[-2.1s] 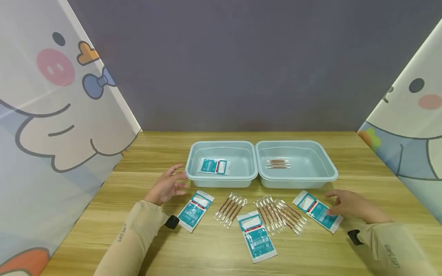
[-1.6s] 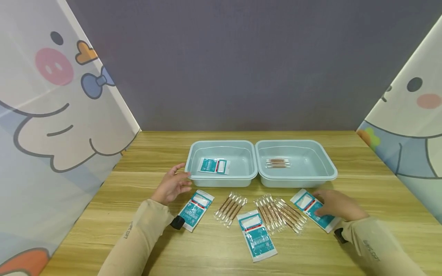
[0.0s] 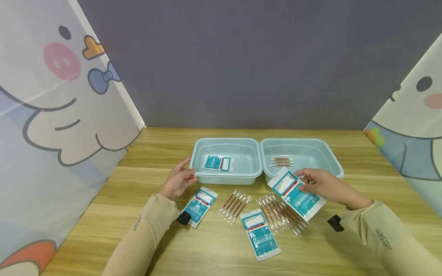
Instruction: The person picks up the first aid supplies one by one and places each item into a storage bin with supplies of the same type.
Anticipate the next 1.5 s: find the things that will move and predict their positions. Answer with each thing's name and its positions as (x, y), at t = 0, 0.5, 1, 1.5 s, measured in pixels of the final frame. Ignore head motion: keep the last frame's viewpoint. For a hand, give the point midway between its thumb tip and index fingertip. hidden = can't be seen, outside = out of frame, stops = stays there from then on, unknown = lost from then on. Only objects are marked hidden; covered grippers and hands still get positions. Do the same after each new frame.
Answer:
teal and white packet: (296, 194) (268, 165) (245, 148) (229, 144)
right hand: (297, 185) (270, 156) (245, 140) (228, 137)

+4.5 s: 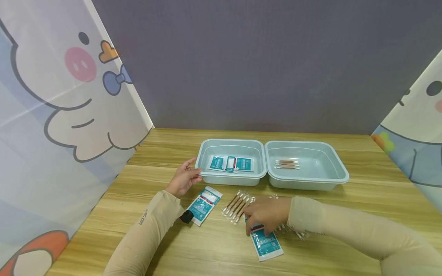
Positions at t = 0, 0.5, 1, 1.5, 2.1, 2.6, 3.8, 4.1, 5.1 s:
teal and white packet: (264, 237) (265, 237) (259, 238) (251, 229) (247, 217) (247, 191) (243, 156) (241, 153) (235, 159)
right hand: (258, 243) (261, 245) (253, 237) (249, 226) (243, 211) (246, 185) (244, 147) (244, 145) (240, 151)

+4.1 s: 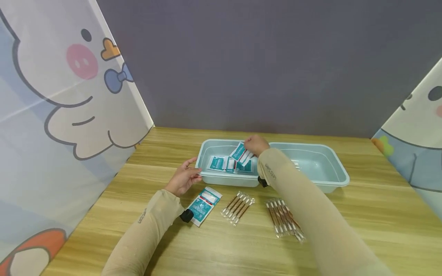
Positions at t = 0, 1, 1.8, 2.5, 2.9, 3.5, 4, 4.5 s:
teal and white packet: (242, 154) (236, 159) (234, 169) stops
right hand: (245, 146) (241, 152) (217, 164) (201, 201) (199, 209) stops

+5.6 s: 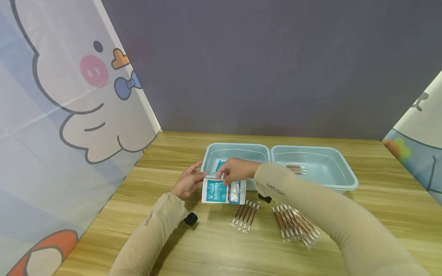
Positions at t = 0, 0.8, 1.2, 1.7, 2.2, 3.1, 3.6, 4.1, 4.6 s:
teal and white packet: (224, 191) (227, 140) (229, 144) (228, 157) (229, 171) stops
left hand: (202, 169) (202, 169) (202, 169) (202, 169) (202, 169) (202, 168) (202, 168) (202, 169) (206, 185)
right hand: (218, 186) (228, 134) (229, 138) (226, 150) (240, 152) (377, 173) unknown

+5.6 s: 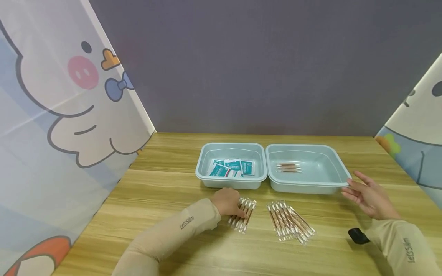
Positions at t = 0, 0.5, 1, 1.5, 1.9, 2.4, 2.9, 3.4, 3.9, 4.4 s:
clear pack of brown swabs: (242, 215) (243, 218) (244, 223) (244, 219) (246, 216) (250, 204) (258, 190) (276, 168) (283, 157) (289, 153)
left hand: (240, 217) (241, 224) (239, 229) (241, 225) (242, 221) (251, 210) (263, 193) (281, 170) (287, 160) (291, 157)

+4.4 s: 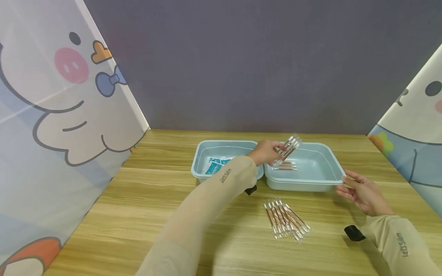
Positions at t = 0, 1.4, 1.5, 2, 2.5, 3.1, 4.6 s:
clear pack of brown swabs: (286, 152) (297, 162) (298, 162) (296, 163) (294, 163) (294, 178) (294, 178)
left hand: (288, 155) (293, 164) (293, 165) (290, 163) (288, 164) (300, 164) (283, 217)

